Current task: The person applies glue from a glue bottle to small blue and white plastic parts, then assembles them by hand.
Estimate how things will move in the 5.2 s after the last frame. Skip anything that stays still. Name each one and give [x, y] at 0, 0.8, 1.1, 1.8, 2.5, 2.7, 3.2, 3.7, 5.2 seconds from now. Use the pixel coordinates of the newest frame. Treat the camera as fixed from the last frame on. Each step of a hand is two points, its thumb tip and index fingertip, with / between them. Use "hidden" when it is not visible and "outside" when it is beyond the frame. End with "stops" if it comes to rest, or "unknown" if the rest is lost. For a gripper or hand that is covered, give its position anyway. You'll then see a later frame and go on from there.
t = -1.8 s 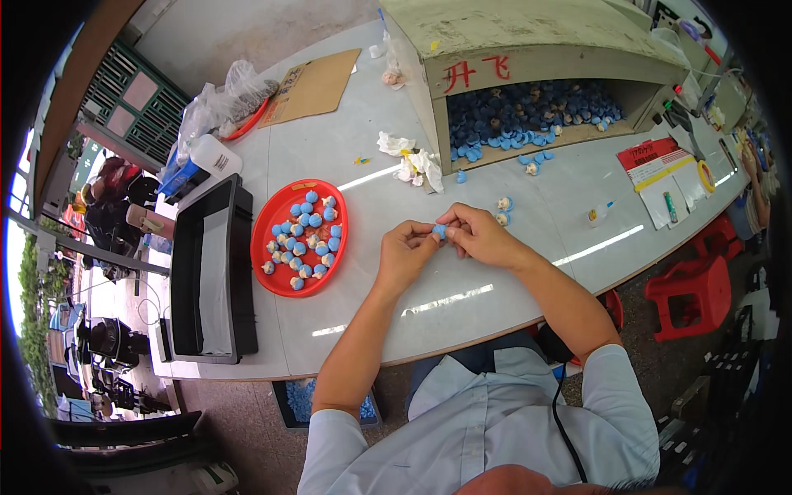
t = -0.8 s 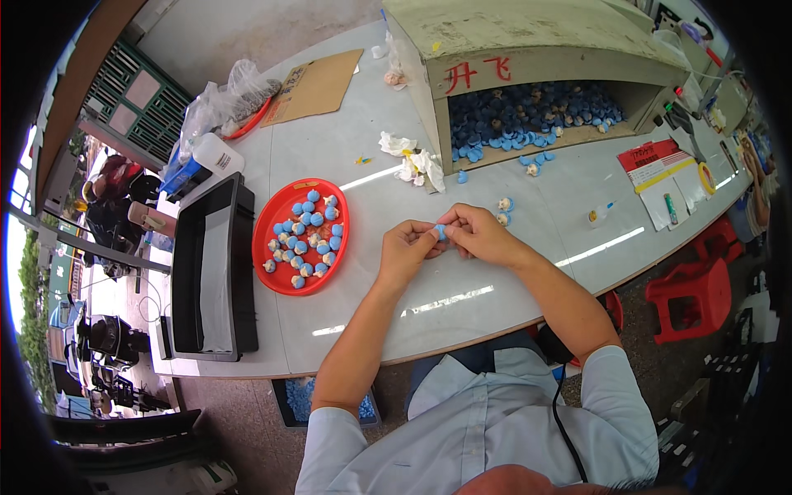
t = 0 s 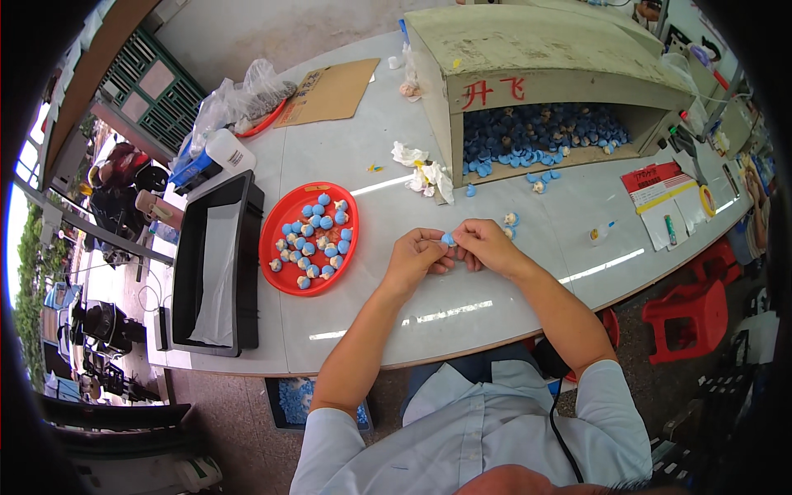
blue and white doll head with cap: [448, 239] [448, 239] [448, 236] [448, 232] [448, 233] [448, 233] [447, 230] [428, 238] [429, 247]
left hand: [444, 239]/[445, 235] [446, 241]/[446, 236] [446, 240]/[445, 234] [446, 243]/[440, 227] [447, 240]/[442, 228] [447, 239]/[443, 228] [448, 239]/[442, 225] [433, 235]/[430, 232] [438, 248]/[428, 241]
right hand: [456, 235]/[455, 243] [457, 240]/[455, 244] [457, 238]/[454, 240] [459, 239]/[453, 224] [458, 237]/[455, 230] [457, 236]/[455, 231] [455, 235]/[452, 229] [605, 222]/[607, 211] [660, 145]/[663, 149]

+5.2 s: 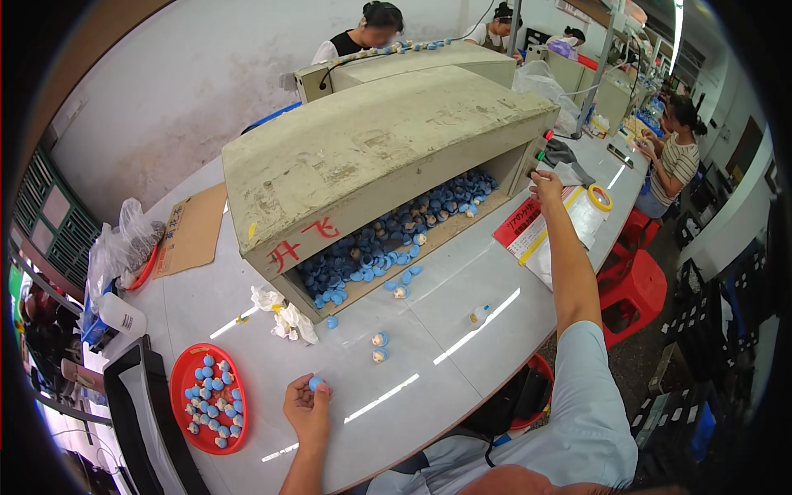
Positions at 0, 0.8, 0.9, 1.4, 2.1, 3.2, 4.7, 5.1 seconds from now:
blue and white doll head: [379, 355] [379, 355] [379, 355] [379, 355] [379, 355] [351, 385] [360, 380] [360, 390]
small glue bottle with blue nozzle: [479, 314] [479, 314] [479, 314] [479, 314] [479, 314] [474, 305] [383, 369] [396, 390]
left hand: [323, 383]/[313, 377] [322, 382]/[313, 375] [322, 382]/[313, 375] [327, 379]/[312, 369] [224, 411]/[209, 404] [352, 383]/[351, 370] [363, 384]/[362, 369] [364, 393]/[364, 379]
right hand: [532, 171]/[537, 171] [533, 168]/[535, 172] [533, 168]/[535, 172] [547, 193]/[548, 190] [424, 363]/[420, 352] [466, 318]/[489, 293] [386, 374]/[377, 353] [396, 390]/[386, 374]

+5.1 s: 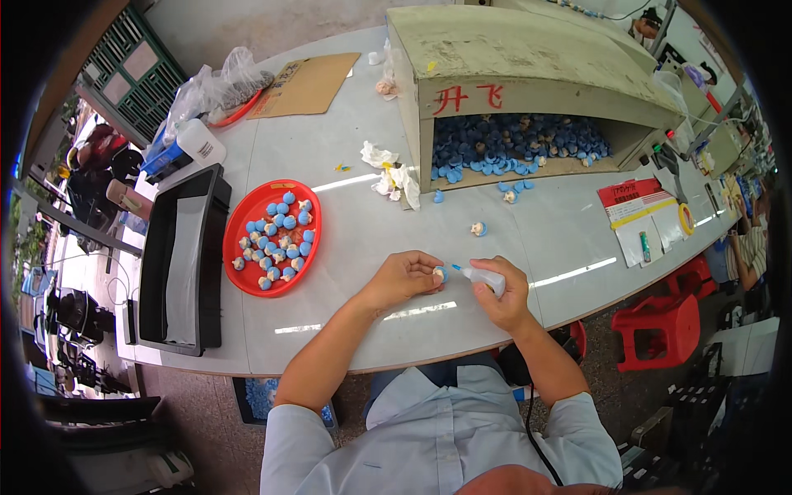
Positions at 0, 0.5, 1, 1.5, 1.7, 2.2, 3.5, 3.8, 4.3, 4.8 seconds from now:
blue and white doll head: [438, 272] [442, 279] [438, 271] [438, 272] [438, 272] [438, 271] [430, 266] [426, 254] [418, 243] [424, 241]
small glue bottle with blue nozzle: [484, 278] [476, 287] [468, 298] [468, 299] [467, 299] [483, 292] [586, 244] stops
small blue plastic cap: [438, 197] [438, 197] [438, 197] [438, 197] [438, 197] [438, 197] [438, 197] [438, 209] [438, 233] [433, 235]
right hand: [477, 282]/[476, 262] [468, 288]/[470, 273] [459, 295]/[465, 280] [457, 296]/[465, 281] [458, 296]/[465, 281] [474, 292]/[480, 275] [544, 251]/[544, 244] [448, 200]/[456, 192] [444, 240]/[438, 225] [439, 240]/[433, 227]

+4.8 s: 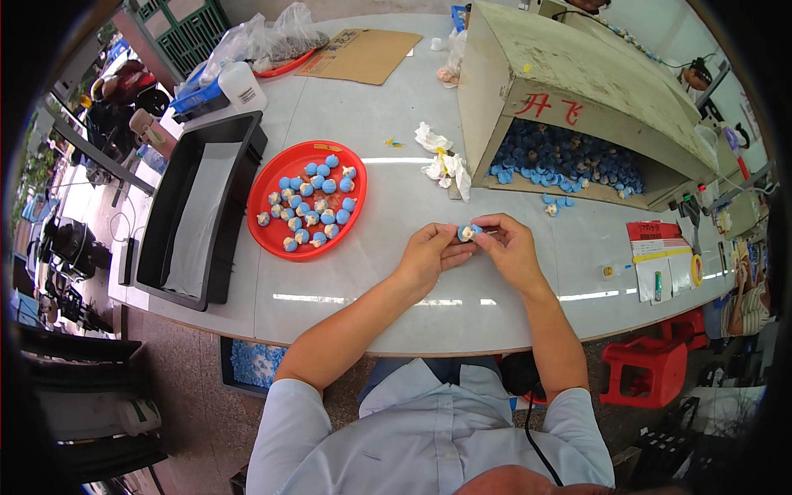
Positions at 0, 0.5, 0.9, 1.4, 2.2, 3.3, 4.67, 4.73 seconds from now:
blue and white doll head: [465, 233] [468, 237] [472, 239] [472, 241] [472, 245] [465, 251] [462, 240] [455, 230]
small blue plastic cap: [475, 229] [473, 236] [473, 238] [474, 240] [473, 245] hidden [463, 237] [457, 226]
left hand: [458, 227]/[458, 231] [458, 231]/[464, 232] [462, 235]/[466, 233] [463, 237]/[466, 234] [466, 241]/[467, 238] [463, 235]/[464, 246] [459, 229]/[458, 236] [456, 224]/[455, 229]
right hand: [479, 236]/[475, 221] [482, 240]/[475, 228] [484, 242]/[479, 224] [482, 244]/[479, 228] [481, 248]/[478, 235] [469, 231]/[472, 251] [473, 229]/[465, 242] [473, 229]/[464, 236]

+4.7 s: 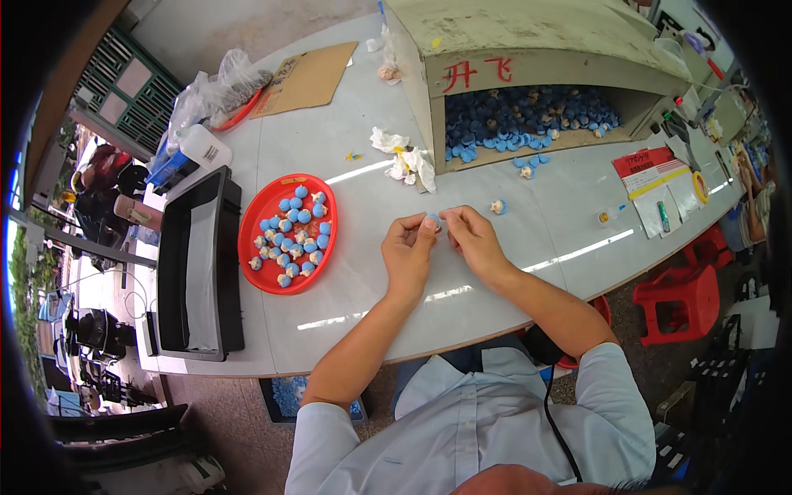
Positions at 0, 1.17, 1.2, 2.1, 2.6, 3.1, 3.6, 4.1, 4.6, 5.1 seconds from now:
blue and white doll head: [433, 223] [445, 232] [444, 232] [444, 234] [446, 232] [444, 229] [447, 233] stops
small blue plastic cap: [433, 219] [445, 231] [444, 231] [444, 233] [446, 231] [444, 228] [447, 233] stops
left hand: [432, 217]/[434, 222] [444, 236]/[443, 229] [443, 236]/[442, 229] [442, 236]/[440, 228] [445, 234]/[443, 226] [442, 231]/[441, 223] [446, 235]/[444, 229] stops
right hand: [450, 217]/[444, 226] [456, 230]/[449, 229] stops

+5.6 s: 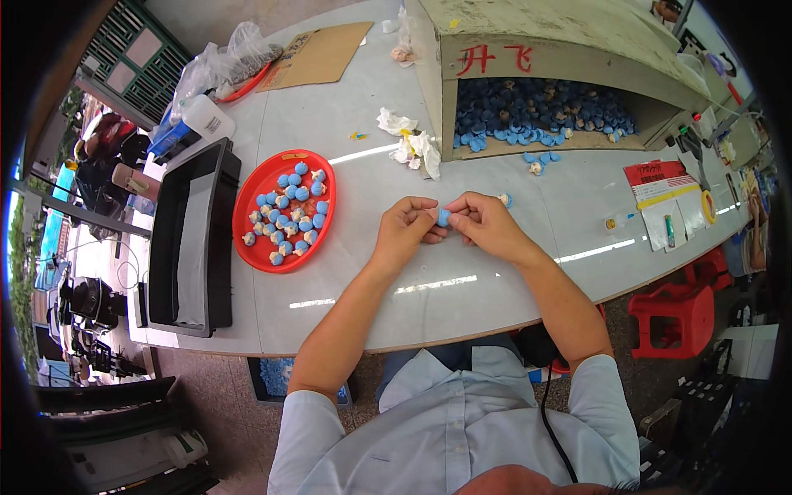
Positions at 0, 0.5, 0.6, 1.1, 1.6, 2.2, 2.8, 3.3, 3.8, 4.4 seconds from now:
blue and white doll head: [443, 218] [444, 216] [443, 216] [354, 198] hidden hidden hidden hidden hidden hidden
small glue bottle with blue nozzle: [615, 222] [615, 222] [615, 222] [615, 222] [615, 222] [615, 222] [527, 231] [500, 269] [490, 271] [482, 285]
small blue plastic cap: [443, 217] [444, 214] [443, 215] [354, 198] hidden hidden hidden hidden hidden hidden
blue and white doll head: [536, 168] [536, 168] [536, 168] [536, 168] [521, 171] [445, 234] [455, 249] [459, 255] [458, 256] [455, 250]
left hand: [436, 208]/[438, 205] [433, 207]/[440, 212] [437, 208]/[441, 211] [365, 201]/[354, 192] [345, 206]/[327, 190] [451, 234]/[452, 229] [457, 250]/[459, 241] [462, 261]/[464, 250] [461, 262]/[464, 251] [456, 251]/[457, 244]
right hand: [452, 215]/[452, 216] [453, 208]/[457, 220] [452, 209]/[455, 220] [484, 181]/[484, 179] [521, 179]/[526, 164] [576, 241]/[606, 231] [518, 238]/[526, 217] [492, 270]/[496, 252] [481, 271]/[488, 257] [474, 280]/[483, 267]

